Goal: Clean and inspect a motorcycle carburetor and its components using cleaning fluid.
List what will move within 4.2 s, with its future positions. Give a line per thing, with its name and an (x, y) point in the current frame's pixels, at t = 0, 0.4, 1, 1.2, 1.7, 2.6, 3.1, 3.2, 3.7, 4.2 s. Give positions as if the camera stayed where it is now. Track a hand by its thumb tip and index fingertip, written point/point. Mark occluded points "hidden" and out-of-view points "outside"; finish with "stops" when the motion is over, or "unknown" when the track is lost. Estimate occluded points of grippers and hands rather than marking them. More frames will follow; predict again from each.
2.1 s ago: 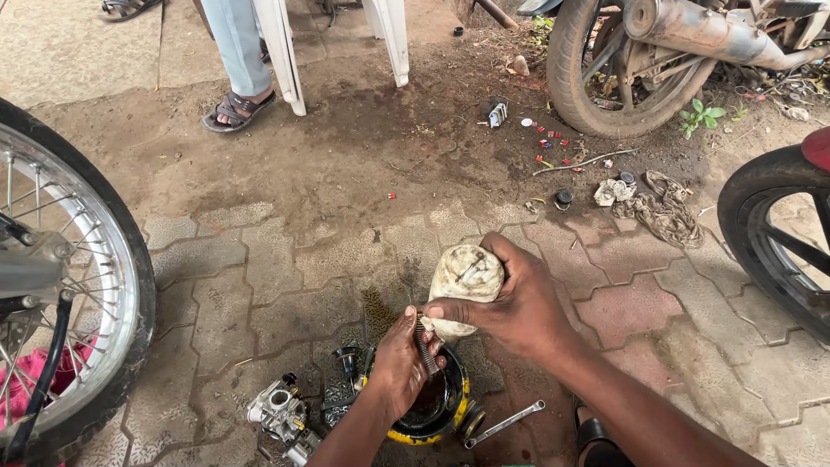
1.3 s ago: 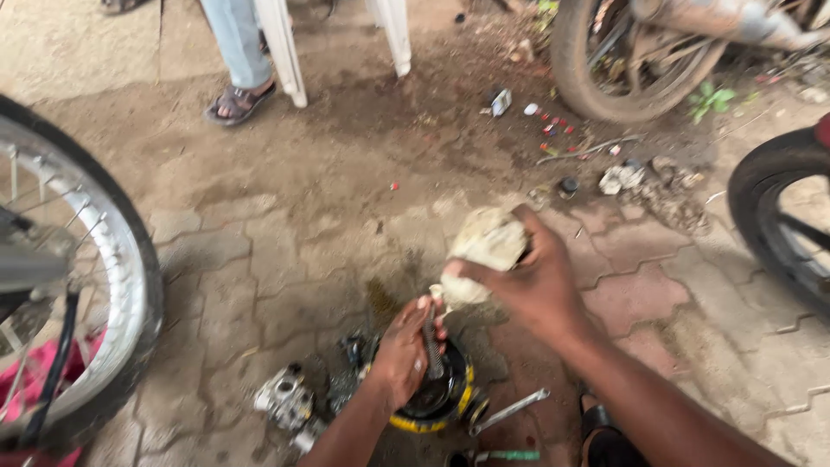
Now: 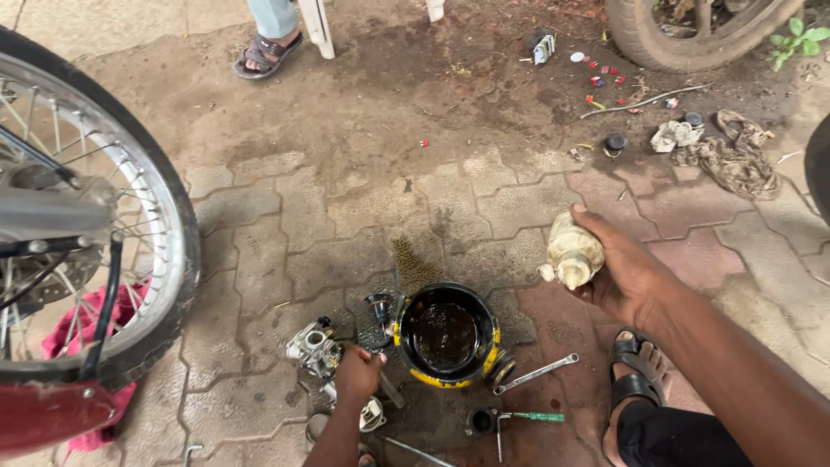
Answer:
dirty white squeeze bottle: (573, 248) (573, 256) (604, 284) (600, 270) (537, 218) (546, 214) (554, 207) (558, 201) (554, 211) (549, 212)
long metal coil spring: (388, 387) (398, 406) (392, 399) stops
black carburetor slide with diaphragm and needle: (380, 307) (380, 307) (370, 304) (357, 288) (451, 298) (442, 277) (451, 263) (451, 264) (456, 268) (445, 264)
left hand: (383, 357)/(364, 359) (387, 369)/(373, 362) (382, 318)/(365, 325) (372, 299)/(357, 301) (467, 288)/(462, 294) (478, 280)/(459, 265) (459, 273)/(468, 265) (448, 272)/(467, 268) (443, 267)/(466, 262) (462, 278)/(451, 266)
right hand: (575, 207)/(562, 231) (572, 215)/(554, 238) (602, 244)/(585, 270) (603, 226)/(583, 253) (516, 229)/(534, 194) (516, 242)/(535, 194) (521, 233)/(541, 191) (523, 229)/(547, 187) (516, 236)/(539, 196) (512, 245)/(537, 194)

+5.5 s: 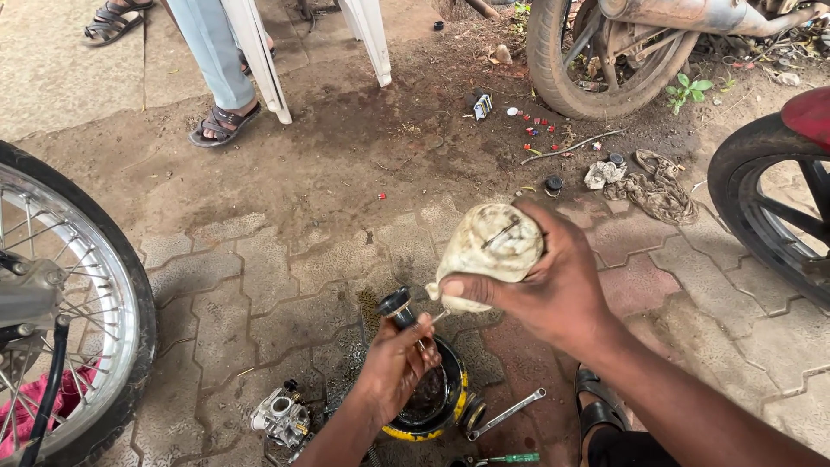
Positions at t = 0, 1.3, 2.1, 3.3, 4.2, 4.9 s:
dirty white squeeze bottle: (488, 256) (494, 249) (509, 259) (485, 287) (492, 282) (494, 279)
black carburetor slide with diaphragm and needle: (399, 311) (405, 304) (429, 285) (449, 295) stops
left hand: (430, 316)/(417, 307) (438, 329)/(414, 297) (440, 321)/(450, 304) (442, 327)/(454, 299) (444, 334)/(462, 307) (442, 329)/(462, 311)
right hand: (458, 286)/(478, 235) (461, 272)/(482, 231) (517, 208)/(490, 233) (499, 236)/(466, 265) (509, 227)/(479, 253) (513, 220)/(477, 250)

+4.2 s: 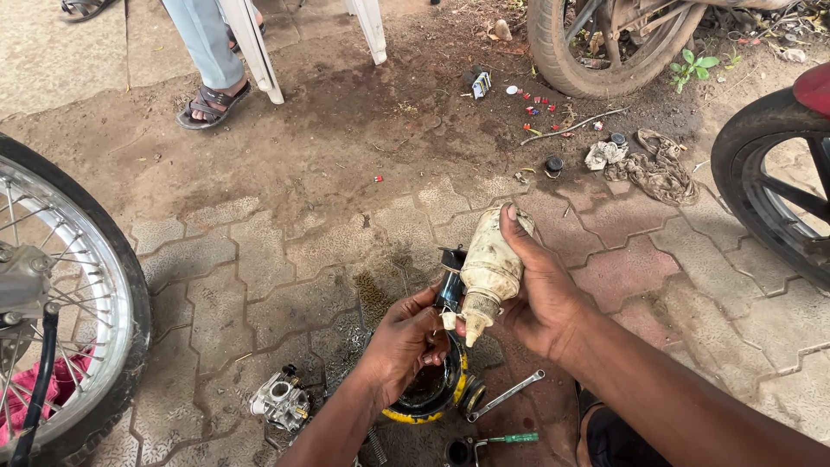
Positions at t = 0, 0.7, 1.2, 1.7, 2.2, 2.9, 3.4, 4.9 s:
dirty white squeeze bottle: (493, 267) (495, 264) (490, 260) (512, 243) (501, 232) (491, 241) (488, 240) (516, 224)
black carburetor slide with diaphragm and needle: (450, 279) (451, 278) (451, 274) (429, 264) (397, 270) (412, 296) (406, 290) (408, 290)
left hand: (442, 320)/(461, 293) (440, 315)/(461, 297) (443, 313)/(458, 296) (444, 313)/(436, 272) (431, 309)/(422, 271) (434, 317)/(425, 293) (416, 295)/(424, 309) (419, 301)/(412, 291)
right hand: (512, 210)/(479, 238) (516, 203)/(477, 234) (511, 202)/(474, 235) (539, 190)/(490, 220) (501, 214)/(494, 218) (488, 232)/(488, 225) (470, 256)/(479, 220) (492, 255)/(510, 203)

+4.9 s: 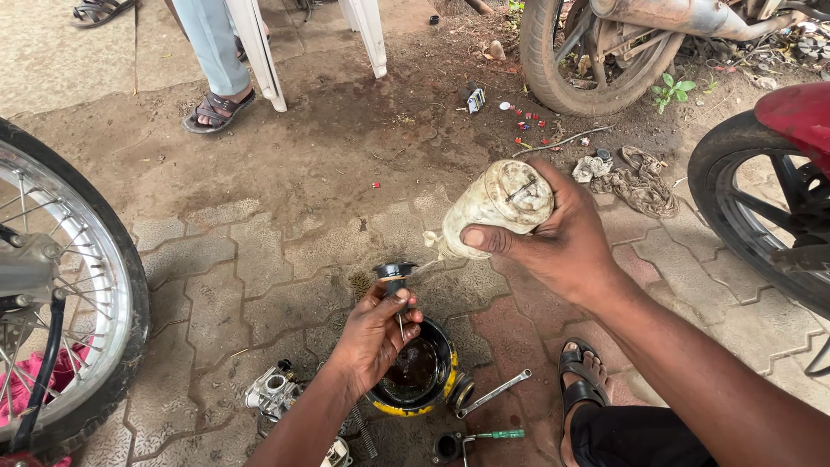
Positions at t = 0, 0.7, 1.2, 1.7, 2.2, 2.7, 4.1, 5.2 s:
dirty white squeeze bottle: (495, 209) (512, 210) (548, 236) (549, 227) (551, 227) (554, 228) (563, 231) (524, 271)
black carburetor slide with diaphragm and needle: (394, 280) (399, 278) (396, 302) (405, 331) (434, 435) (439, 440) (440, 434) (436, 417)
left hand: (405, 291)/(399, 282) (404, 299)/(404, 273) (406, 322)/(392, 310) (405, 355)/(390, 337) (434, 448)/(426, 426) (442, 457)/(427, 428) (445, 455)/(432, 424) (394, 364)/(382, 346)
right hand: (473, 236)/(491, 191) (489, 236)/(504, 181) (565, 203)/(548, 218) (564, 193)/(543, 208) (567, 193)/(543, 208) (562, 193)/(544, 207) (574, 198)/(556, 209) (527, 238)/(515, 256)

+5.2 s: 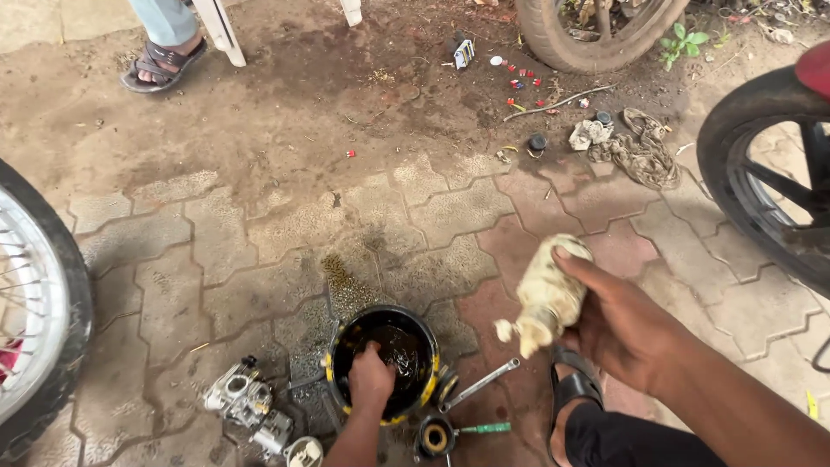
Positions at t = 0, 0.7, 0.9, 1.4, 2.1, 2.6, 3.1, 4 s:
left hand: (391, 365)/(377, 345) (393, 370)/(390, 359) (396, 366)/(390, 355) (383, 340)/(386, 347) (390, 367)/(387, 362) (391, 375)/(387, 367) (386, 351)/(379, 354) (386, 371)/(383, 369)
right hand: (559, 253)/(538, 269) (563, 246)/(540, 270) (564, 243)/(544, 271) (559, 239)/(540, 266) (552, 245)/(534, 268) (553, 238)/(534, 264) (558, 243)/(537, 265) (546, 241)/(531, 268)

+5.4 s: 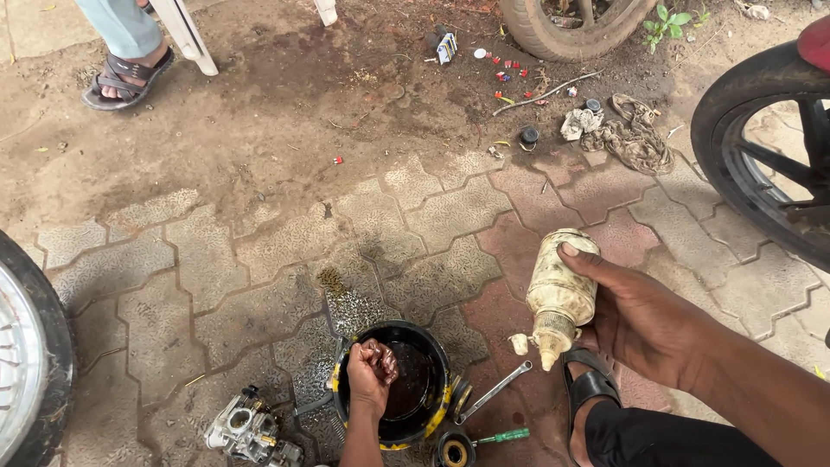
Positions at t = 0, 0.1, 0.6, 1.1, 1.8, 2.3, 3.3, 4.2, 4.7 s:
left hand: (369, 346)/(372, 359) (369, 348)/(373, 357) (403, 365)/(390, 364) (384, 350)/(394, 362) (397, 369)/(389, 372) (387, 341)/(386, 353) (388, 383)/(379, 376) (393, 372)/(379, 373) (402, 377)/(387, 379)

